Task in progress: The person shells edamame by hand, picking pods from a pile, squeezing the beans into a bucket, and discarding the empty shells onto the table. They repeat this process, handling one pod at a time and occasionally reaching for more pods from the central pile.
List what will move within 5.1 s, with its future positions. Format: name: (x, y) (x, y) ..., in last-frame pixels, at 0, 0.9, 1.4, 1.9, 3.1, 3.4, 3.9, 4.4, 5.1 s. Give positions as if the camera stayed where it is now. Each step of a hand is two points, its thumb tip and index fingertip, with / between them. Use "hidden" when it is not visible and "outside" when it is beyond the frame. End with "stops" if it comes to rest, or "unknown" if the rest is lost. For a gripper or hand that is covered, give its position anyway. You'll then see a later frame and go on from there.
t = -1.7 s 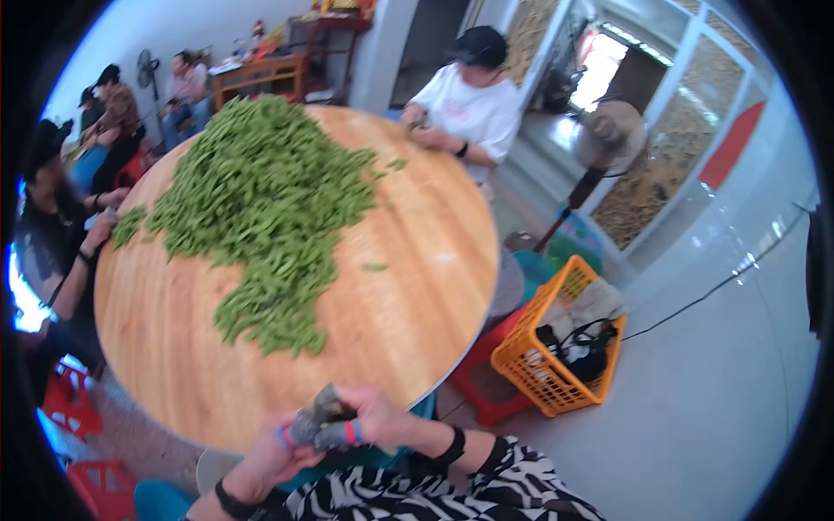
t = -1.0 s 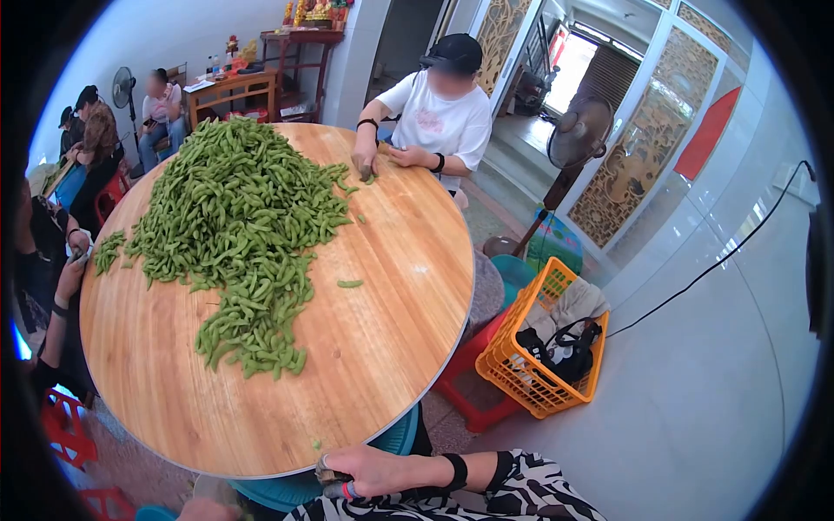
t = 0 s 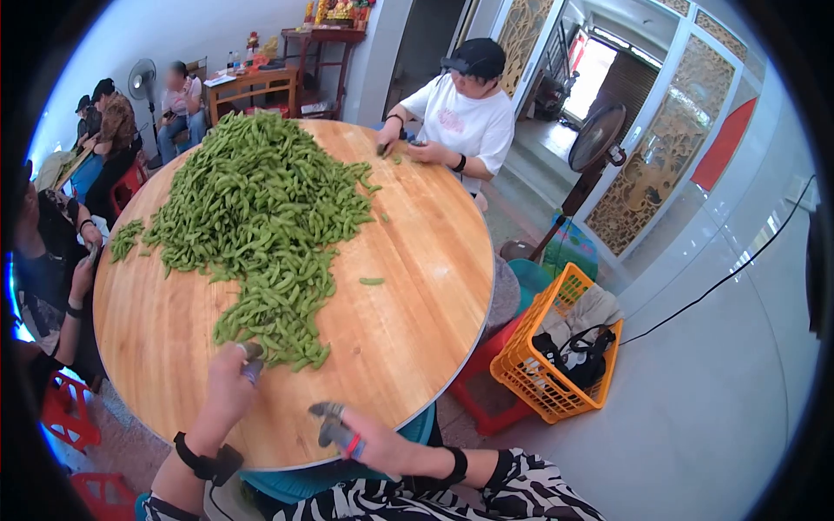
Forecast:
small knife with cream handle: (398, 453) (364, 473) (368, 474) (371, 475) (386, 480) (376, 482) (375, 480) (382, 478) (389, 476)
green edamame pod: (242, 349) (311, 408) (300, 410) (288, 413) hidden hidden (309, 428) (311, 431) hidden
left hand: (258, 367)/(256, 358) (304, 409)/(301, 398) (296, 414)/(290, 391) (297, 425)/(283, 384) (308, 438)/(298, 401) (298, 430)/(294, 410) (301, 427)/(297, 412) (304, 432)/(288, 405) (305, 434)/(285, 405)
right hand: (326, 434)/(313, 410) (332, 427)/(313, 411) (324, 441)/(303, 416) (332, 424)/(313, 411) (327, 436)/(303, 416) (322, 432)/(302, 413) (328, 427)/(310, 436) (328, 437)/(304, 415) (326, 438)/(303, 412)

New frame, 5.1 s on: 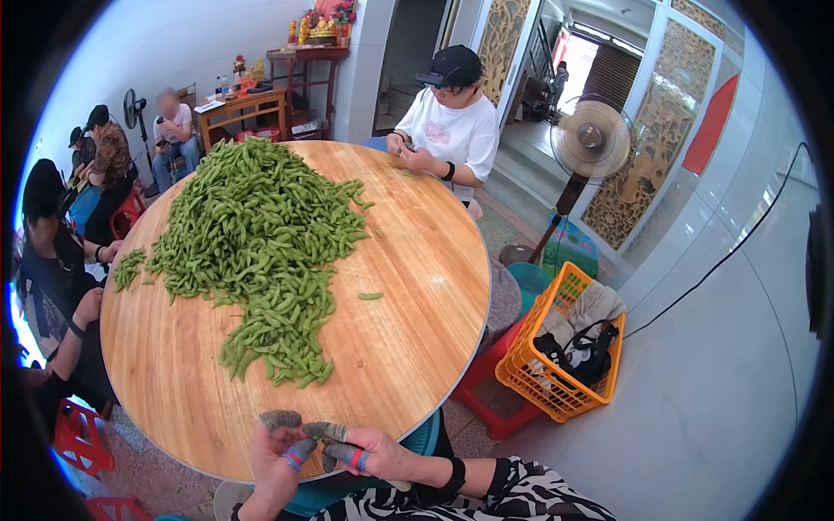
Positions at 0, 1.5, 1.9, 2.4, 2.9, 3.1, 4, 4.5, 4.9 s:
small knife with cream handle: (396, 483) (383, 484) (388, 493) (365, 472) (375, 473) (380, 471) hidden hidden hidden
green edamame pod: hidden hidden (226, 338) (298, 410) (314, 412) (319, 411) (319, 427) (326, 436) (332, 445)
left hand: (312, 446)/(292, 420) (253, 501)/(246, 493) (236, 363)/(234, 357) (284, 416)/(294, 411) (300, 420)/(305, 410) (303, 423)/(307, 412) (311, 447)/(309, 428) (309, 442)/(317, 435) (311, 438)/(321, 445)
right hand: (333, 449)/(310, 426) (335, 469)/(320, 456) (355, 437)/(332, 444) (329, 413)/(304, 396) (338, 417)/(315, 400) (341, 414)/(321, 408) (341, 418)/(320, 428) (336, 437)/(321, 426) (325, 455)/(326, 441)

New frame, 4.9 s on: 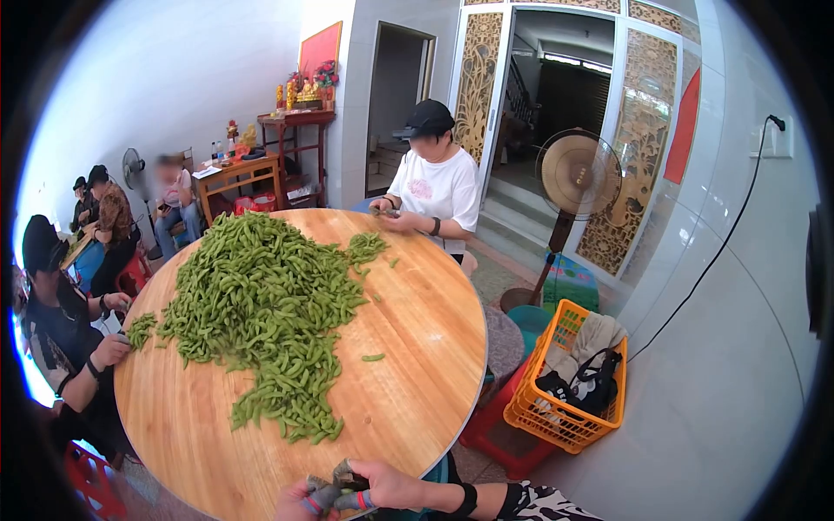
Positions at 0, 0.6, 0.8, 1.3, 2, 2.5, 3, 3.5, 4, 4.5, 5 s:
green edamame pod: (345, 491) (352, 499) (355, 502) (361, 508) hidden hidden (366, 512) outside outside hidden hidden
left hand: (326, 486)/(336, 492) (338, 492)/(345, 499) (347, 506)/(350, 510) (345, 516)/(354, 501) outside/(363, 507) outside/(365, 512) outside/(371, 512) outside/(363, 515) outside outside (238, 414)/(232, 413)
right hand: (339, 499)/(340, 488) (353, 501)/(350, 490) (357, 504)/(348, 491) (368, 512)/(361, 499) outside/(367, 514) outside/(370, 513) (369, 515)/(368, 501) outside/(366, 517) outside/(393, 515) (359, 505)/(351, 497) outside/(343, 506)

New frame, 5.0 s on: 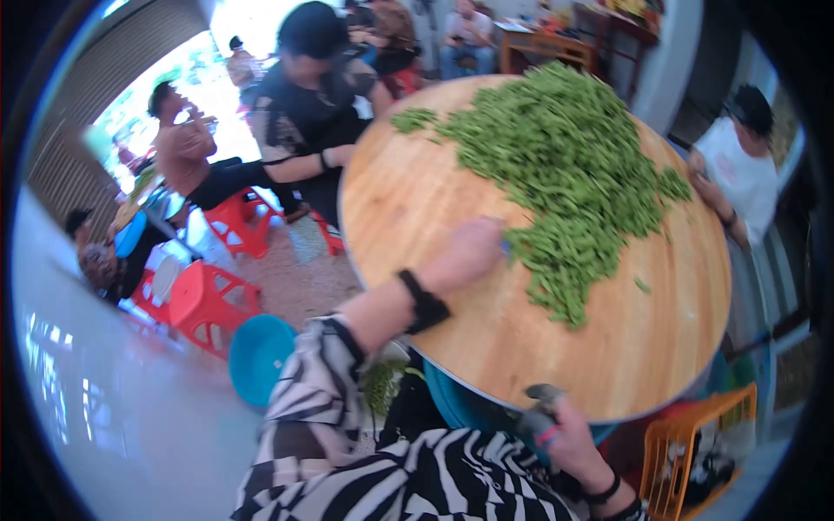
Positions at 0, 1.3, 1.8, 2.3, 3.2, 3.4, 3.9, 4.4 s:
small knife with cream handle: hidden (566, 434) hidden hidden hidden hidden (579, 404) (557, 408)
green edamame pod: hidden (569, 357) hidden hidden (564, 391) (558, 391) (543, 389) (543, 410)
left hand: (501, 243)/(494, 239) (561, 361)/(570, 349) (555, 364)/(562, 353) unknown
right hand: (526, 420)/(532, 397) (581, 377)/(564, 360) (572, 388)/(559, 383) (574, 397)/(555, 383) (572, 396)/(554, 378) (565, 402)/(564, 383) (562, 405)/(567, 391) (537, 418)/(549, 400)

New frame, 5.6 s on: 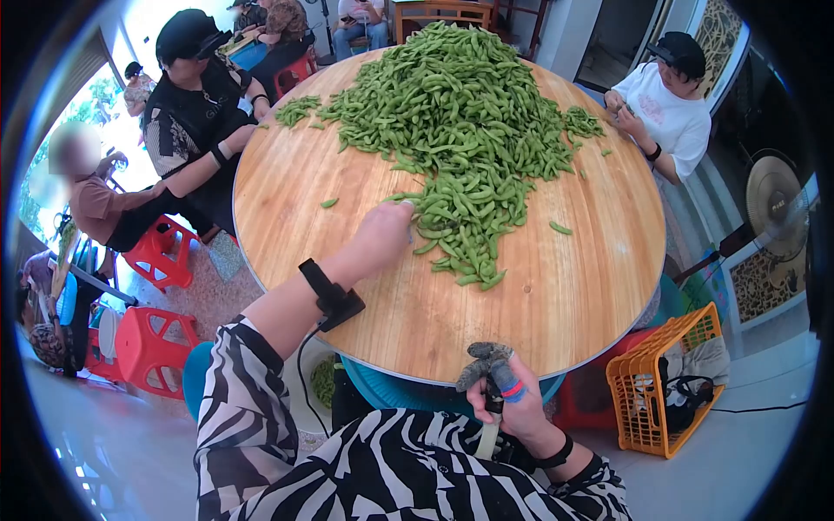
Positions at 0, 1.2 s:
small knife with cream handle: (489, 432) (501, 416)
green edamame pod: (409, 203) (487, 324)
left hand: (405, 227)/(402, 221) (472, 335)/(478, 327)
right hand: (505, 358)/(474, 354) (501, 347)/(482, 319)

